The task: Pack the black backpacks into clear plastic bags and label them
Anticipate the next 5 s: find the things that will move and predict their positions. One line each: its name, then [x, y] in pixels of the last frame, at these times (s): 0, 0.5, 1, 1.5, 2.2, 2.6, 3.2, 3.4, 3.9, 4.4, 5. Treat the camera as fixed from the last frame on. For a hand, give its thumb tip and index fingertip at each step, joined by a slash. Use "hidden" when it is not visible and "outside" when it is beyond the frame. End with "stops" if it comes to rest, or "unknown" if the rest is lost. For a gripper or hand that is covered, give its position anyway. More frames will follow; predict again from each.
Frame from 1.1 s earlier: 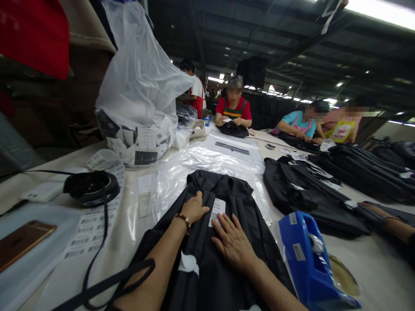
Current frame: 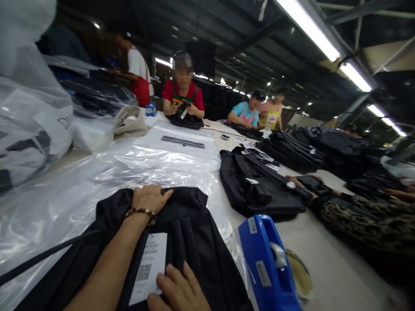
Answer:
black backpack with white tag: [162, 257] [158, 234] [162, 240] [127, 250] [134, 258] [132, 259] [125, 258] [115, 260] [127, 250] [160, 235] [162, 228]
clear plastic packing bag: [126, 175] [126, 175] [126, 175] [126, 175] [114, 193] [125, 199] [123, 188] [122, 186] [132, 192] [131, 166] [155, 165]
left hand: [170, 191]/[158, 194] [169, 192]/[159, 196] [165, 192]/[161, 196] [162, 213]/[162, 225] [184, 230]/[178, 241] [186, 231]/[179, 242] [179, 231]/[172, 239] [167, 228]/[167, 239] [164, 223]/[162, 234] [160, 188]/[165, 189] [153, 171]/[158, 168]

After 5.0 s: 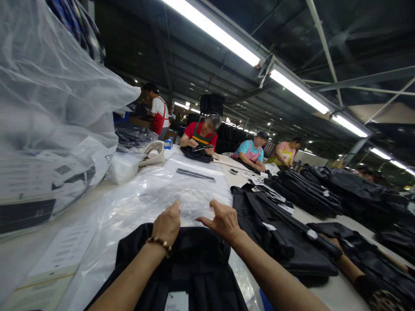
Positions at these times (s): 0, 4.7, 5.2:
black backpack with white tag: [182, 281] outside [175, 292]
clear plastic packing bag: [185, 206] [175, 242] [176, 248]
left hand: [176, 209]/[180, 205] outside unknown

